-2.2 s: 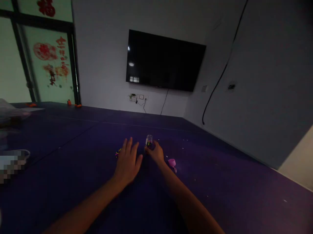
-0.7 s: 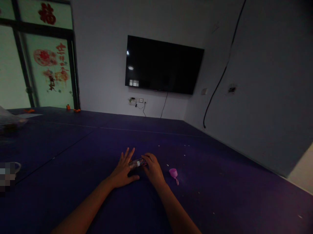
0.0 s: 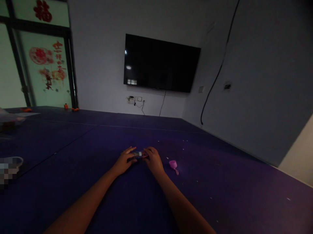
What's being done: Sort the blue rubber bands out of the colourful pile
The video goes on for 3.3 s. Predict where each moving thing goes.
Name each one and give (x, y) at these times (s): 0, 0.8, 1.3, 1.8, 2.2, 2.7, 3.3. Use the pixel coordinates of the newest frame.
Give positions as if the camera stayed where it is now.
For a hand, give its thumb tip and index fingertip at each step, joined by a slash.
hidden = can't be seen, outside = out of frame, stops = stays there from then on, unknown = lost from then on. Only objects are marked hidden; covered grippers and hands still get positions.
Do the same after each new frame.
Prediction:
small clear plastic bottle: (141, 155) (142, 154) (140, 155) (140, 153) (143, 150) (142, 152) (142, 147)
left hand: (136, 160)/(139, 156) (131, 157)/(133, 155) (140, 172)/(135, 150) (139, 162)/(134, 149) (139, 161)/(135, 150) (140, 162)/(140, 153) (140, 163)/(140, 147)
right hand: (146, 158)/(142, 149) (151, 155)/(146, 147) (148, 154)/(143, 147) (147, 153)/(142, 148) (151, 152)/(146, 146) (144, 156)/(146, 145) (146, 150)/(150, 142)

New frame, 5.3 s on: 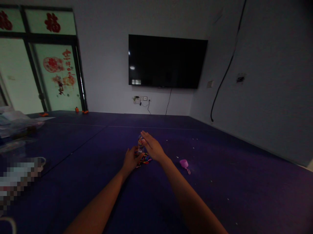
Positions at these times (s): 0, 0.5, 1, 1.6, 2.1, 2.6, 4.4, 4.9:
small clear plastic bottle: (141, 144) (141, 146) (141, 145) (142, 144) (142, 143) (152, 148) (151, 148) (155, 148)

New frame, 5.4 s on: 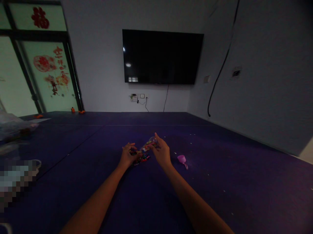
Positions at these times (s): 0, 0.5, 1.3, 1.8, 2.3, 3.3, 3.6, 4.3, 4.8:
small clear plastic bottle: (149, 145) (141, 140) (141, 141) (145, 143) (149, 141) (149, 143) (151, 143) (145, 143) (150, 142)
right hand: (150, 145)/(154, 133) (146, 146)/(151, 131) (147, 146)/(151, 131) (148, 145)/(147, 135) (156, 142)/(159, 136) (157, 142)/(159, 136) (158, 142)/(160, 136) (151, 145)/(147, 135) (158, 141)/(161, 135)

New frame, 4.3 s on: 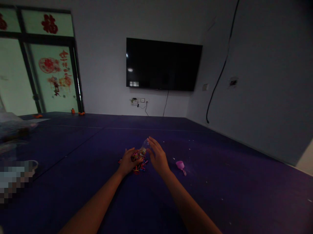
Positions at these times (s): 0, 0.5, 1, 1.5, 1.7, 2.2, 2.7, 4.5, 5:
small clear plastic bottle: (144, 148) (149, 146) (144, 150) (147, 147) (150, 147) (145, 148) (142, 148) (165, 144) (145, 158)
pile of colourful rubber bands: (139, 164) (139, 164) (139, 164) (139, 164) (139, 164) (139, 164) (139, 164) (139, 162) (131, 161)
left hand: (142, 160)/(139, 152) (141, 155)/(140, 150) (143, 157)/(139, 146) (140, 155)/(139, 154) (139, 155)/(137, 154) (142, 159)/(139, 150) (142, 157)/(141, 152) (142, 153)/(139, 150) (152, 166)/(150, 159)
right hand: (150, 150)/(146, 140) (157, 146)/(160, 140) (150, 149)/(152, 142) (155, 147)/(157, 141) (156, 147)/(158, 141) (151, 149)/(148, 139) (146, 152)/(141, 141) (169, 150)/(169, 151) (154, 160)/(156, 152)

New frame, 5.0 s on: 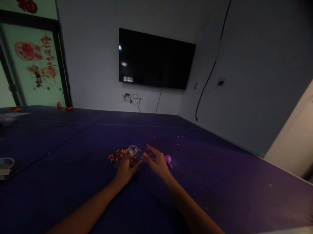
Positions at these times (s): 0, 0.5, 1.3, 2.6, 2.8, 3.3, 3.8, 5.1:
small clear plastic bottle: (134, 153) (154, 146) (153, 145) (153, 147) (153, 147) (161, 140) (169, 143) (147, 138)
pink bottle cap with loop: (168, 159) (168, 159) (168, 159) (168, 159) (168, 159) (168, 159) (168, 159) (163, 154)
pile of colourful rubber bands: (120, 157) (122, 156) (128, 157) (125, 158) (125, 158) (125, 158) (126, 158) (128, 158)
left hand: (141, 160)/(139, 154) (137, 157)/(135, 149) (130, 153)/(126, 149) (113, 144)/(117, 144) (113, 145)/(116, 147) (113, 146)/(117, 152) (122, 149)/(122, 150) (127, 155)/(126, 151)
right hand: (143, 155)/(145, 147) (149, 149)/(151, 143) (149, 153)/(157, 140) (162, 150)/(161, 145) (153, 152)/(161, 144) (159, 142)/(163, 140) (167, 146)/(169, 143) (162, 159)/(162, 154)

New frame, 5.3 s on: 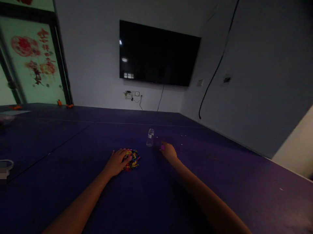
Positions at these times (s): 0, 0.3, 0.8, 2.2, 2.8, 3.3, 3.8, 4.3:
left hand: (131, 157)/(131, 152) (132, 159)/(135, 153) (123, 152)/(126, 157) (126, 161)/(130, 160) (124, 158)/(123, 161) (124, 160)/(125, 166) (118, 155)/(121, 164) (120, 156)/(123, 169)
right hand: (162, 150)/(161, 144) (157, 148)/(160, 138) (135, 171)/(129, 163) (154, 163)/(152, 165) (152, 160)/(149, 162) (144, 168)/(142, 171) (143, 168)/(142, 170) (150, 160)/(150, 164)

